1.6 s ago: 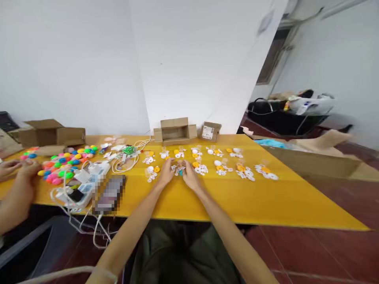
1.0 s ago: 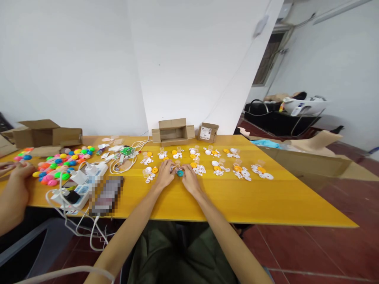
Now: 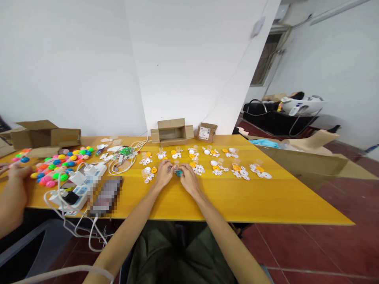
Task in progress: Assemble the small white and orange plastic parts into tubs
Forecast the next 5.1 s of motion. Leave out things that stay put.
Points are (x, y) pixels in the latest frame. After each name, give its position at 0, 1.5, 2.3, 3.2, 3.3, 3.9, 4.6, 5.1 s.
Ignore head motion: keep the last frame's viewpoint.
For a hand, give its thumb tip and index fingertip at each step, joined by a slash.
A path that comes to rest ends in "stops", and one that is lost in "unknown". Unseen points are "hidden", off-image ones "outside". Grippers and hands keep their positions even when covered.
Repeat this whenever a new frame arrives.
small teal plastic tub: (179, 173) (179, 174) (181, 172) (186, 168) (186, 168) (185, 168) (182, 170) (179, 173)
left hand: (174, 167)/(174, 169) (169, 172)/(173, 173) (172, 170)/(175, 173) (173, 175)/(177, 173) (173, 175)/(177, 173) (174, 175)/(178, 172) (172, 173)/(178, 174) (171, 169)/(175, 170)
right hand: (182, 174)/(174, 170) (182, 178)/(178, 177) (182, 174)/(180, 173) (185, 169)/(187, 169) (185, 169)/(186, 169) (185, 169)/(186, 169) (181, 172)/(182, 170) (179, 176)/(179, 173)

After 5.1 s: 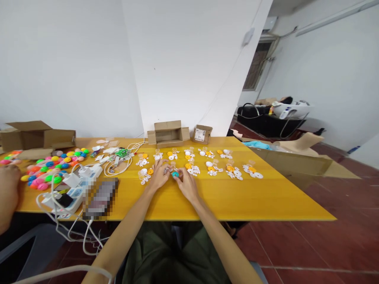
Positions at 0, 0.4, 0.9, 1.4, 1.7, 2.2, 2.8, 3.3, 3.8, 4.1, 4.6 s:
left hand: (167, 171)/(172, 171) (166, 171)/(172, 171) (165, 170)/(172, 169) (162, 166)/(167, 165) (164, 168)/(168, 168) (165, 171)/(169, 170) (167, 172)/(169, 171) (166, 173)/(170, 169) stops
right hand: (176, 178)/(175, 175) (175, 179)/(174, 176) (174, 179)/(172, 175) (175, 177)/(170, 177) (176, 178)/(171, 179) (176, 177)/(172, 178) (179, 172)/(173, 170) (175, 168)/(173, 164) (177, 168)/(171, 163) stops

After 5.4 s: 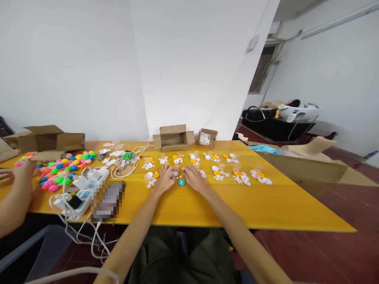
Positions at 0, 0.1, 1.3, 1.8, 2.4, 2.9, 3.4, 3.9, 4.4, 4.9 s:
left hand: (171, 177)/(177, 173) (173, 178)/(179, 174) (175, 178)/(179, 178) (175, 175)/(178, 176) (176, 173)/(178, 174) (176, 178)/(178, 180) stops
right hand: (184, 173)/(181, 175) (184, 175)/(181, 177) (183, 176)/(181, 178) (183, 177)/(180, 179) (180, 182)/(179, 184) (182, 181)/(180, 184) (183, 184)/(180, 186) (186, 173)/(180, 172) (187, 176)/(178, 174) (188, 180)/(180, 179)

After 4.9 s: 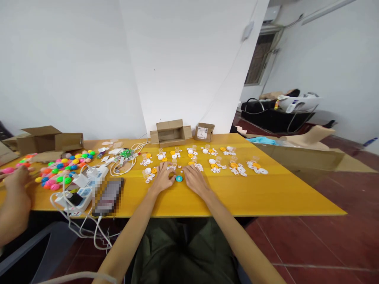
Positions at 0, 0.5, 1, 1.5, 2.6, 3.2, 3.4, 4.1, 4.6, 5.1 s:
right hand: (186, 174)/(179, 174) (184, 174)/(177, 172) (178, 180)/(175, 178) stops

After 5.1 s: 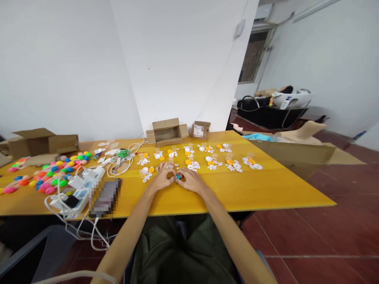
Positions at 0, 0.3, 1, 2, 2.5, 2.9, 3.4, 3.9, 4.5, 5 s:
right hand: (176, 181)/(176, 179) (176, 181)/(176, 180) (176, 181)/(176, 180) (176, 181)/(176, 180) (176, 181)/(176, 179) (175, 181)/(176, 180) (176, 181)/(176, 180) (175, 181)/(176, 180) (183, 172)/(175, 170) (183, 174)/(175, 172)

